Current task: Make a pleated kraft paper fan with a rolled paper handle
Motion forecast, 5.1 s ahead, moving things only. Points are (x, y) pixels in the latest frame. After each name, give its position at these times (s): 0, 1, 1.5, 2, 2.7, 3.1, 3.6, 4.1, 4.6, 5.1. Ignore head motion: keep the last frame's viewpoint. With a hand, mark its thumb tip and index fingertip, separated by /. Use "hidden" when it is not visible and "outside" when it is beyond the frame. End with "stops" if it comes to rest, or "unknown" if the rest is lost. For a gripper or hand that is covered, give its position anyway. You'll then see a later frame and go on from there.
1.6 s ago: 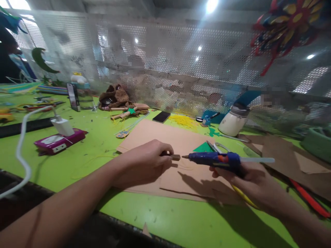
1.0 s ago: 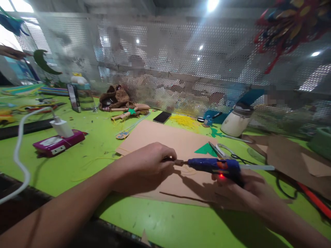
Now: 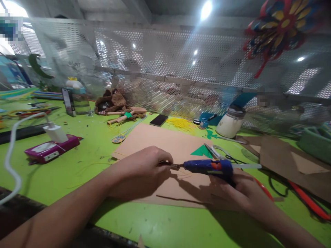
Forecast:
right hand: (216, 179)/(211, 185) (215, 181)/(212, 188) (215, 178)/(215, 188) (213, 177)/(219, 193) (214, 181)/(209, 185) (215, 177)/(212, 187) (215, 183)/(208, 181) (216, 182)/(214, 188) (217, 184)/(218, 193) (218, 185)/(211, 186)

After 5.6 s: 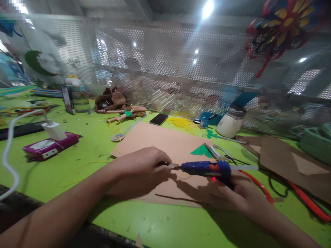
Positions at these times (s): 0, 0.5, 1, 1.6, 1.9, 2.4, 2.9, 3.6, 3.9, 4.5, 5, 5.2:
blue hot glue gun: (209, 169) (210, 168) (210, 168) (212, 168) (212, 168) (210, 169) (209, 172) (212, 169) (211, 170) (216, 165) (213, 170) (212, 169)
right hand: (215, 182)/(208, 182) (215, 182)/(209, 183) (215, 181)/(207, 181) (215, 180)/(209, 184) (216, 181)/(210, 183) (215, 183)/(209, 187) (217, 186)/(208, 187) (219, 183)/(221, 195) (219, 183)/(217, 191) (219, 178)/(215, 183) (216, 181)/(217, 193) (216, 180)/(212, 186)

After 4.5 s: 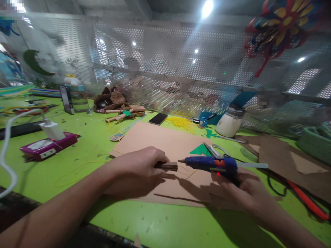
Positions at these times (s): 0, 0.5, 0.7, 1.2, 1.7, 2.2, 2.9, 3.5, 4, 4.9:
right hand: (218, 177)/(214, 182) (215, 180)/(216, 192) (215, 180)/(211, 186) (217, 180)/(214, 187) (217, 179)/(215, 189) (216, 179)/(212, 187) (217, 179)/(218, 191) (217, 183)/(220, 195) (216, 181)/(227, 199) (215, 179)/(213, 187)

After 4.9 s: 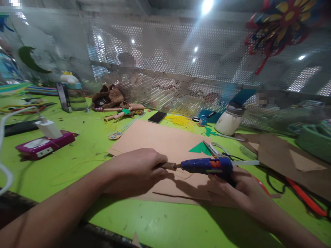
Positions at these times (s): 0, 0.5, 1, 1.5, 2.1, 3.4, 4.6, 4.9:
left hand: (167, 171)/(159, 177) (167, 168)/(160, 174) (167, 169)/(159, 176) (166, 171)/(160, 177) (165, 170)/(159, 176) (168, 169)/(163, 171) stops
right hand: (214, 178)/(212, 185) (215, 176)/(214, 186) (212, 173)/(214, 186) (211, 174)/(217, 188) (213, 173)/(221, 190) (213, 174)/(218, 189) stops

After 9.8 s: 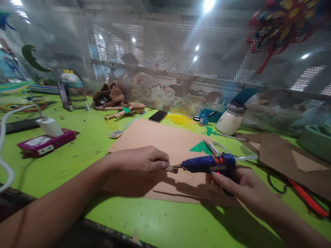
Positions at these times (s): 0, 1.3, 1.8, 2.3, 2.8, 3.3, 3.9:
blue hot glue gun: (213, 163) (217, 159) (234, 136) (190, 132) (192, 135) stops
folded kraft paper strip: (171, 169) (169, 165) (170, 165) (170, 160) (170, 154) (161, 174) (160, 179)
left hand: (169, 165)/(162, 174) (168, 164)/(162, 172) (167, 166)/(166, 177) (166, 162)/(161, 173) (167, 158)/(163, 168) (161, 175)/(158, 180) (160, 178)/(160, 183)
right hand: (211, 172)/(216, 186) (216, 167)/(214, 176) (228, 141)/(227, 150) (189, 134)/(189, 129) (192, 145)/(186, 146) (189, 184)/(190, 187) (183, 198)/(182, 204)

